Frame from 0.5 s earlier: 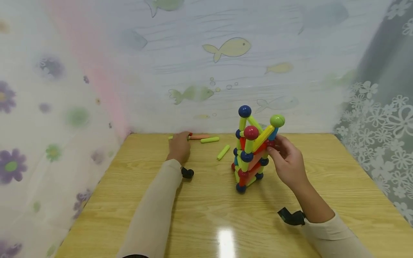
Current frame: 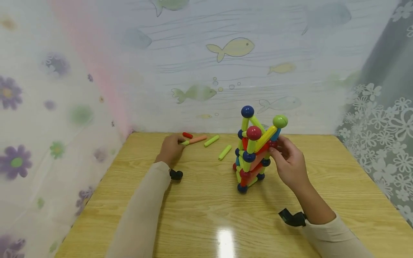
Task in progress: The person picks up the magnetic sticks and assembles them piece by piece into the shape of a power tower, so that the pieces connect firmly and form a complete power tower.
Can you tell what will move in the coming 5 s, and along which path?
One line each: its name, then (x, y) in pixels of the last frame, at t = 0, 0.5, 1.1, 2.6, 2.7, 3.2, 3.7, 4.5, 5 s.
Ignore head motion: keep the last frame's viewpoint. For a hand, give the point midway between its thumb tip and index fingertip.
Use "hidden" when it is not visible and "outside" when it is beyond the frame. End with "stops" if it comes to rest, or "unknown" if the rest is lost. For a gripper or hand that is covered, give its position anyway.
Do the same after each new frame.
magnetic stick-and-ball tower: (253, 158) (248, 158) (250, 162) (230, 157) (229, 155) (231, 155) (239, 162) (227, 143) (233, 144)
short lime-green magnetic stick: (245, 124) (238, 126) (238, 129) hidden hidden hidden hidden (240, 134) (249, 133)
dark blue magnetic ball: (247, 112) (240, 113) (240, 116) (217, 131) (216, 129) (219, 129) (225, 134) (242, 121) (252, 120)
long lime-green magnetic stick: hidden hidden hidden (232, 142) (231, 141) (234, 141) (242, 147) hidden hidden
long lime-green magnetic stick: (257, 125) (250, 125) (251, 128) hidden hidden hidden hidden (228, 125) (235, 126)
long yellow magnetic stick: (265, 138) (259, 140) (261, 142) (239, 123) (239, 122) (236, 121) (243, 126) (230, 115) (235, 117)
short lime-green magnetic stick: hidden hidden hidden (234, 130) (233, 128) (235, 127) (245, 134) (243, 111) (249, 110)
short lime-green magnetic stick: (185, 143) (180, 144) hidden (172, 150) (172, 150) (172, 150) (172, 150) (172, 145) (173, 143)
long salmon-orange magnetic stick: (198, 139) (194, 143) (189, 156) stops
left hand: (186, 143) (181, 144) (182, 157) (227, 131) (226, 130) (228, 128) (226, 135) (186, 140) (173, 142)
right hand: (268, 140) (263, 141) (264, 144) (237, 147) (237, 146) (239, 143) (256, 136) (234, 137) (243, 137)

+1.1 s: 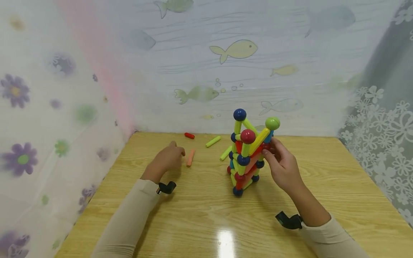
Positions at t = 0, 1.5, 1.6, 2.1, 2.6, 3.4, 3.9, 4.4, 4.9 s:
magnetic stick-and-ball tower: (248, 159) (229, 154) (228, 152) (228, 151) (235, 157) (226, 141) (232, 141) (225, 145) (225, 160)
short lime-green magnetic stick: (237, 128) hidden hidden hidden hidden (239, 132) (247, 131) (243, 134) (241, 147)
dark blue magnetic ball: (239, 115) (216, 129) (216, 127) (219, 126) (223, 131) (241, 120) (251, 119) (246, 122) (243, 134)
long lime-green magnetic stick: hidden (231, 139) (230, 138) (233, 138) (239, 144) hidden hidden hidden hidden
long lime-green magnetic stick: (250, 126) hidden hidden hidden hidden (228, 123) (235, 124) (228, 132) (228, 147)
long yellow magnetic stick: (259, 140) (238, 122) (238, 120) (235, 119) (240, 124) (230, 114) (235, 116) hidden hidden
short lime-green magnetic stick: hidden (231, 127) (230, 125) (232, 124) (241, 131) (242, 110) (248, 109) (236, 112) (231, 124)
short lime-green magnetic stick: hidden (172, 144) (172, 144) (172, 144) (172, 144) (174, 141) (175, 140) (201, 108) (232, 133)
left hand: (184, 153) (224, 128) (224, 127) (226, 126) (223, 131) (188, 137) (175, 139) (197, 112) (226, 137)
right hand: (262, 142) (235, 144) (235, 144) (238, 141) (253, 134) (234, 135) (242, 135) (235, 141) (232, 155)

